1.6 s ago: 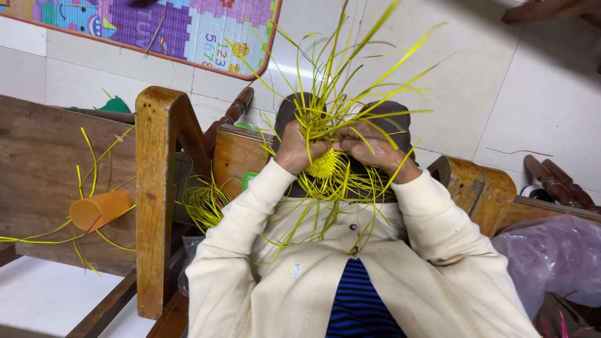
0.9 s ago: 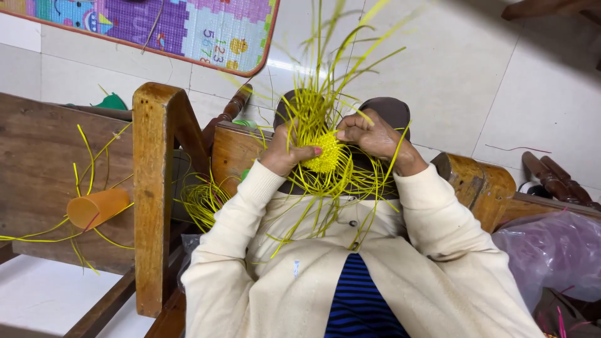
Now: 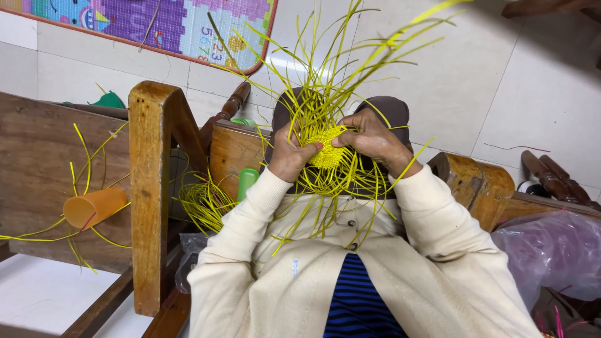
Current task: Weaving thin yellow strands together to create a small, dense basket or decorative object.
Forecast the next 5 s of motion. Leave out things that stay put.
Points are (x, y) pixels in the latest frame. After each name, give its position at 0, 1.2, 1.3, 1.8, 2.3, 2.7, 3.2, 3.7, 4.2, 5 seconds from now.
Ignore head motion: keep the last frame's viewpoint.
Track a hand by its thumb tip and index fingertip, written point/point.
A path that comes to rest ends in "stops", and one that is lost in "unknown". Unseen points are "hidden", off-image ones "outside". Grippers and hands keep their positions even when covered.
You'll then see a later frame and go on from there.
yellow woven basket piece with loose strands: (327, 148) (327, 154) (328, 155) (339, 139) (346, 131) (344, 129) (340, 138) (341, 138) (336, 137) (334, 135)
left hand: (324, 142)/(318, 123) (321, 122)/(317, 115) (322, 122)/(317, 116) (325, 115)/(316, 96) (338, 120)/(327, 89) (328, 113)/(325, 92) (328, 119)/(322, 97) (326, 120)/(322, 97) (314, 120)/(309, 99) (310, 123)/(304, 105)
right hand: (336, 142)/(335, 139) (327, 152)/(326, 147) (335, 150)/(332, 148) (348, 113)/(347, 123) (360, 101)/(357, 112) (346, 126)/(349, 121) (341, 132)/(343, 129) (354, 112)/(358, 120) (357, 114)/(357, 114) (359, 127)/(357, 116)

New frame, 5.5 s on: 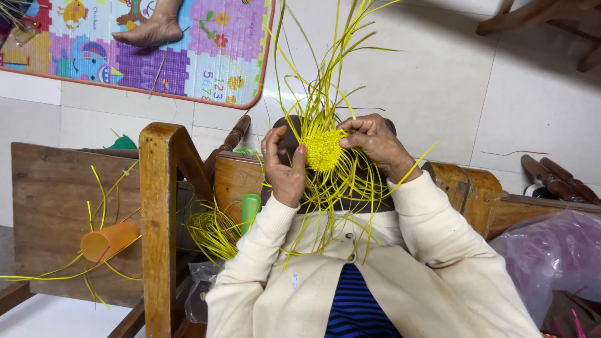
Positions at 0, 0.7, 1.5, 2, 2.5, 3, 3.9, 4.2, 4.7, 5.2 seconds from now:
yellow woven basket piece with loose strands: (323, 150) (323, 146) (323, 150) (323, 151) (324, 149) (324, 146) (322, 147) (313, 161) (283, 172) (282, 178)
left hand: (301, 147)/(284, 128) (311, 150)/(300, 136) (311, 151)/(303, 139) (310, 150)/(303, 139) (309, 148)/(305, 139) (309, 147)/(305, 141) (303, 158)/(303, 148) (296, 161)/(302, 139) (279, 182)/(281, 167) (283, 191)/(280, 178)
right hand: (343, 142)/(338, 132) (341, 138)/(337, 130) (328, 147)/(331, 145) (325, 157)/(334, 152) (323, 158)/(330, 142) (329, 150)/(329, 143) (341, 154)/(334, 139) (299, 181)/(304, 141) (273, 200)/(276, 182) (284, 173)/(287, 176)

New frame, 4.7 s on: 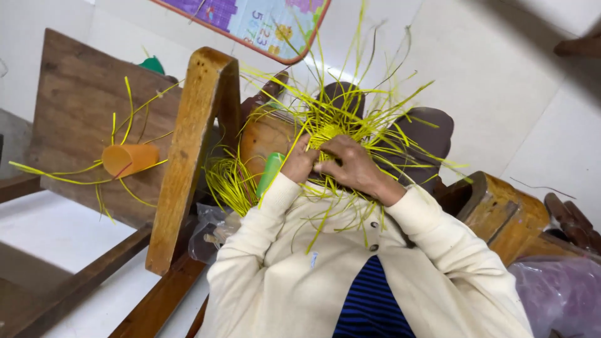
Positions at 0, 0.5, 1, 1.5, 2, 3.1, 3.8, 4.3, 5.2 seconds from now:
yellow woven basket piece with loose strands: (326, 141) (320, 147) (323, 149) (325, 155) (327, 152) (326, 152) (329, 147) (328, 159) (332, 152)
left hand: (316, 150)/(322, 135) (315, 160)/(315, 146) (315, 148)/(316, 149) (319, 151)/(318, 155) (315, 148)/(315, 151) (316, 137)/(310, 145) (322, 134)/(325, 130) (330, 130)/(312, 139) (321, 129)/(312, 142)
right hand: (315, 165)/(320, 148) (327, 142)/(329, 146) (323, 148)/(330, 161) (334, 165)/(335, 170) (339, 144)/(333, 136) (333, 151)/(343, 159) (335, 162)/(342, 168) (327, 177)/(326, 179) (333, 168)/(334, 168)

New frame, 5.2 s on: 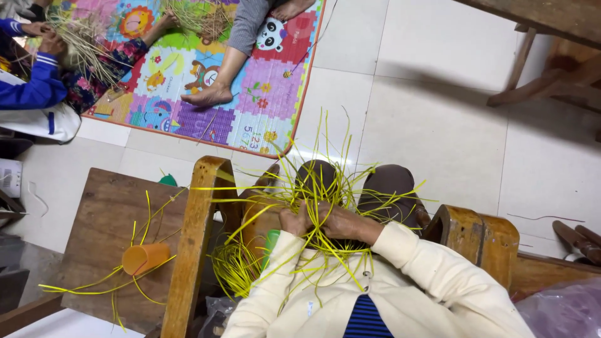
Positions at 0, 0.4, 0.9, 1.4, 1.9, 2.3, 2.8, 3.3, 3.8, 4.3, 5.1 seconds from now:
yellow woven basket piece with loose strands: (316, 218) (324, 219) (329, 216) (326, 217) (314, 213) (312, 217) stops
left hand: (307, 202)/(302, 214) (301, 193)/(307, 200) (318, 205)/(314, 206) (319, 205)/(311, 204) (303, 192)/(304, 201) (309, 204)/(296, 207) (310, 203)/(306, 204) (304, 204)/(307, 207) (303, 202)/(306, 203) (308, 202)/(309, 201) (285, 194)/(291, 206)
right hand: (315, 227)/(315, 227) (312, 220)/(309, 206) (348, 190)/(349, 194) (353, 177)/(351, 171) (314, 205)/(313, 200) (306, 222)/(305, 220) (312, 208)/(305, 198) (308, 205)/(301, 195) (310, 206)/(307, 183) (317, 215)/(316, 210) (311, 205)/(310, 203)

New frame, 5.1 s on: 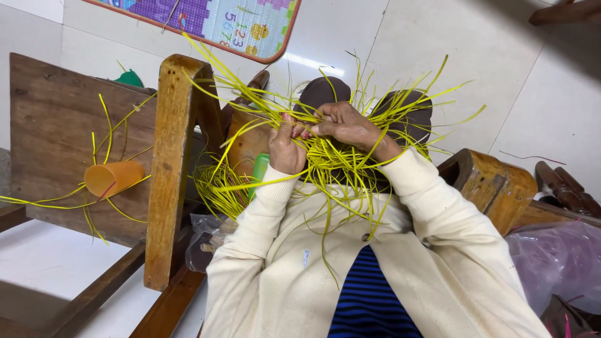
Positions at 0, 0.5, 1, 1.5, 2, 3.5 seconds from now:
left hand: (284, 114)/(290, 130) (290, 122)/(288, 127) (309, 121)/(299, 115) (306, 129)/(297, 139) (304, 130)/(305, 137) (310, 132)/(306, 150)
right hand: (315, 131)/(313, 127) (320, 141)/(313, 129) (321, 139)/(317, 122) (332, 126)/(316, 118) (317, 122)/(318, 123) (317, 133)/(329, 131)

